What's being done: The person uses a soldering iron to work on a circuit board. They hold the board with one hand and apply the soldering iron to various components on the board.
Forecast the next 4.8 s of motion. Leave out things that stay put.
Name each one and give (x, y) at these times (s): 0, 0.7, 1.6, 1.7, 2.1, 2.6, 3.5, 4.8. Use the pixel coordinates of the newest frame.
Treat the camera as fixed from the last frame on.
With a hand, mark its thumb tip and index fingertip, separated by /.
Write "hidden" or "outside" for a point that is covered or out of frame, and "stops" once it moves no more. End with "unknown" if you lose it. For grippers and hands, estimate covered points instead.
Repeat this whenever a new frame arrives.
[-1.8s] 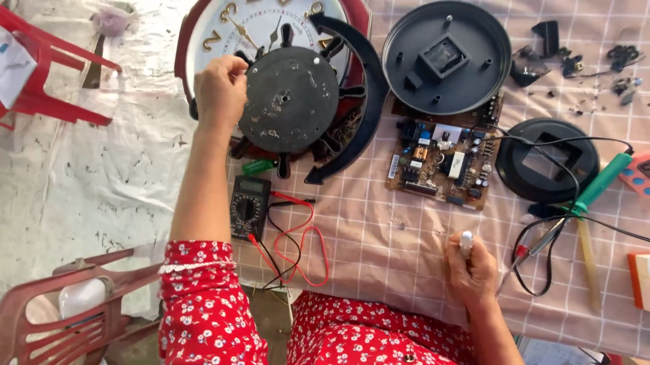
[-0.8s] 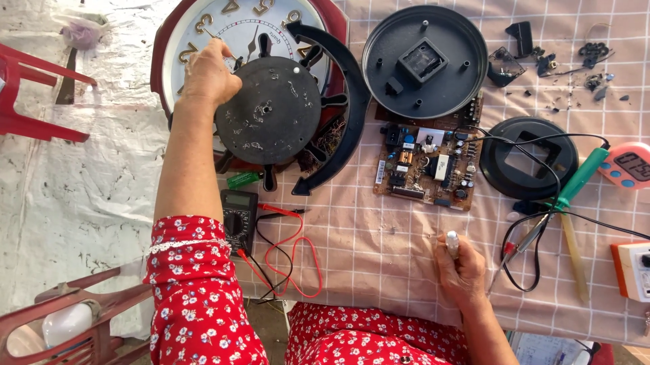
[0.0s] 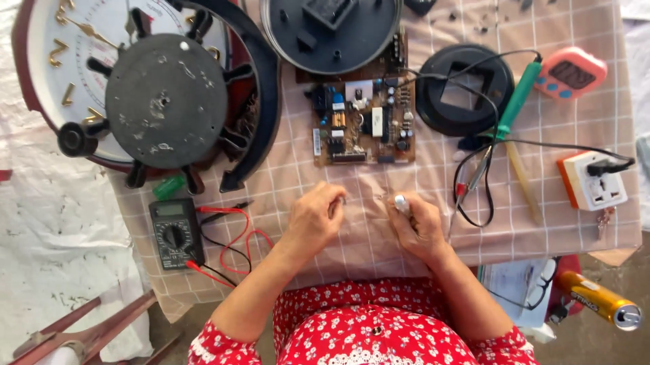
green soldering iron: (503, 129) (503, 129) (503, 129) (503, 129) (516, 103) (580, 104) (516, 97) (461, 249)
yellow clear tester screwdriver: (402, 205) (353, 204) (335, 218) (331, 215) (284, 185) (294, 191) hidden hidden
left hand: (341, 204)/(347, 198) (315, 180)/(315, 177) (326, 234)/(335, 211) (320, 223)/(327, 209) (276, 207)/(278, 193) (305, 205)/(303, 188) (332, 172)/(321, 137) (581, 46)/(581, 68)
right hand: (389, 207)/(389, 205) (370, 211)/(365, 199) (487, 187)/(475, 210) (518, 177)/(513, 164) (503, 110)/(555, 75) (540, 147)/(549, 115) (503, 111)/(521, 90) (471, 262)/(459, 256)

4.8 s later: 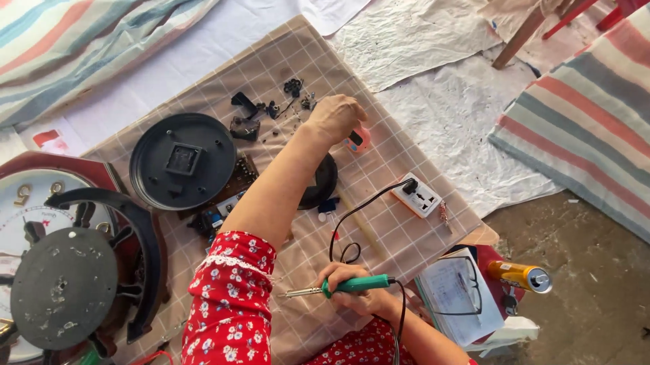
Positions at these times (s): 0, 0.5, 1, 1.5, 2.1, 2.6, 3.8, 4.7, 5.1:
green soldering iron: (335, 288) (336, 288) (339, 283) (327, 287) (344, 262) (315, 255) (342, 269) (338, 252) (333, 251)
brown circuit board with components: (215, 221) (215, 221) (215, 221) (241, 227) (233, 255) (231, 255) (244, 303) (253, 291) (254, 290)
left hand: (351, 118)/(362, 129) (346, 125)/(347, 133) (332, 119)/(342, 103) (233, 204)/(240, 202) (217, 238)/(217, 220) (198, 241)/(218, 228) (213, 278)/(219, 266) (234, 307)/(211, 287) (247, 322)/(214, 286)
right hand: (332, 296)/(328, 295) (332, 297)/(327, 295) (335, 293)/(329, 288) (329, 296)/(327, 292) (358, 269)/(355, 259) (323, 256)/(329, 248) (357, 270)/(356, 261) (352, 250)/(353, 248) (342, 250)/(345, 248)

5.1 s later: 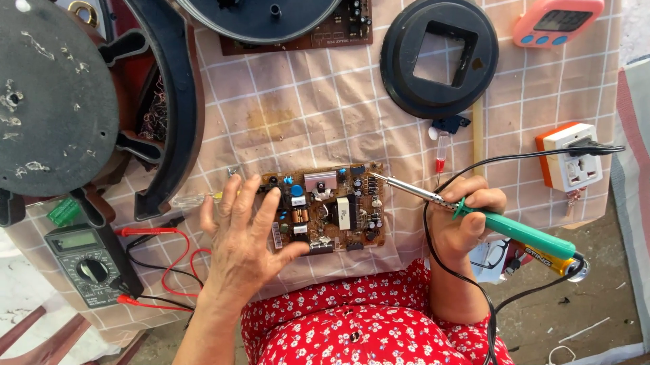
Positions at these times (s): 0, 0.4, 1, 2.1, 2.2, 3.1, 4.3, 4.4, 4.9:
green soldering iron: (471, 213) (464, 207) (457, 204) (460, 202) (461, 202) (481, 211) (485, 188) (483, 185) (473, 178)
brown circuit board with components: (327, 210) (327, 210) (325, 206) (327, 207) (327, 206) (326, 204) (325, 175) (326, 174) (326, 169)
left hand: (312, 248)/(278, 191) (303, 267)/(293, 205) (309, 251)/(296, 203) (313, 259)/(287, 205) (311, 258)/(285, 206) (314, 256)/(274, 206) (307, 224)/(287, 163) (309, 225)/(287, 163) (312, 223)/(284, 164)
right hand: (484, 216)/(472, 206) (470, 210)/(461, 197) (468, 208)/(461, 197) (466, 202)/(457, 193) (467, 203)/(459, 192) (491, 208)/(478, 202) (497, 186)/(484, 179) (494, 182)/(482, 176) (482, 176)/(473, 167)

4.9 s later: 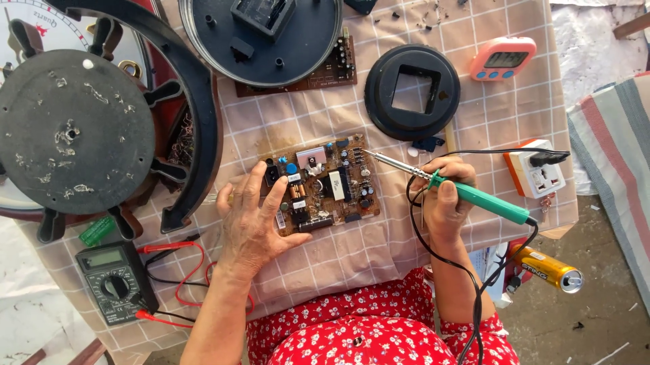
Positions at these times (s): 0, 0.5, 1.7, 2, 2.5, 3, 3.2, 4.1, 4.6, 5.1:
left hand: (311, 233)/(286, 179) (312, 234)/(287, 180) (294, 234)/(255, 185) (258, 212)/(262, 186) (309, 230)/(273, 174) (312, 233)/(276, 173) (312, 234)/(281, 174) stops
right hand: (450, 181)/(445, 176) (447, 179)/(443, 174) (441, 184)/(441, 180) (437, 183)/(438, 179) (442, 186)/(440, 183) (443, 183)/(441, 182) (448, 184)/(445, 183) (443, 186)/(439, 184) (443, 190)/(437, 189) (442, 188)/(438, 190)

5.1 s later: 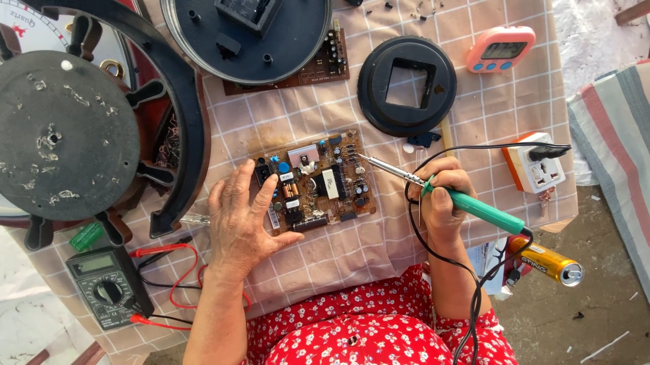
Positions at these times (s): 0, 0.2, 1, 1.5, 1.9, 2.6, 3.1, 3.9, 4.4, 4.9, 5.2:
green soldering iron: (439, 190) (439, 189) (440, 188) (444, 193) (440, 193) (448, 192) (448, 192) (452, 194) (459, 194) stops
right hand: (439, 187)/(434, 188) (440, 185)/(436, 186) (440, 184)/(435, 185) (447, 189)/(441, 191) (442, 189)/(437, 192) (453, 188)/(445, 190) (453, 185)/(446, 190) (457, 187)/(450, 192) (466, 187)/(457, 193) (470, 189)/(459, 193) (464, 188)/(455, 193)

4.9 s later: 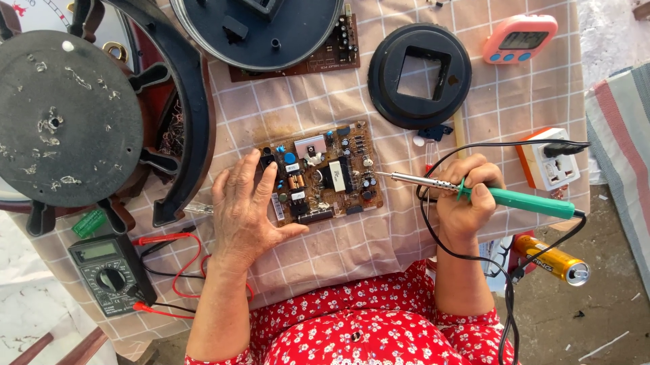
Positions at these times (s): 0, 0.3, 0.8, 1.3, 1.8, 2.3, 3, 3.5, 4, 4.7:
green soldering iron: (473, 192) (469, 191) (460, 194) (459, 194) (475, 194) (467, 198) (474, 200) (470, 201) stops
right hand: (482, 185)/(470, 189) (476, 184)/(466, 189) (466, 187)/(458, 190) (466, 187)/(456, 190) (486, 184)/(474, 188) (469, 196)/(453, 188) (477, 192)/(459, 195) (472, 191)/(454, 196) stops

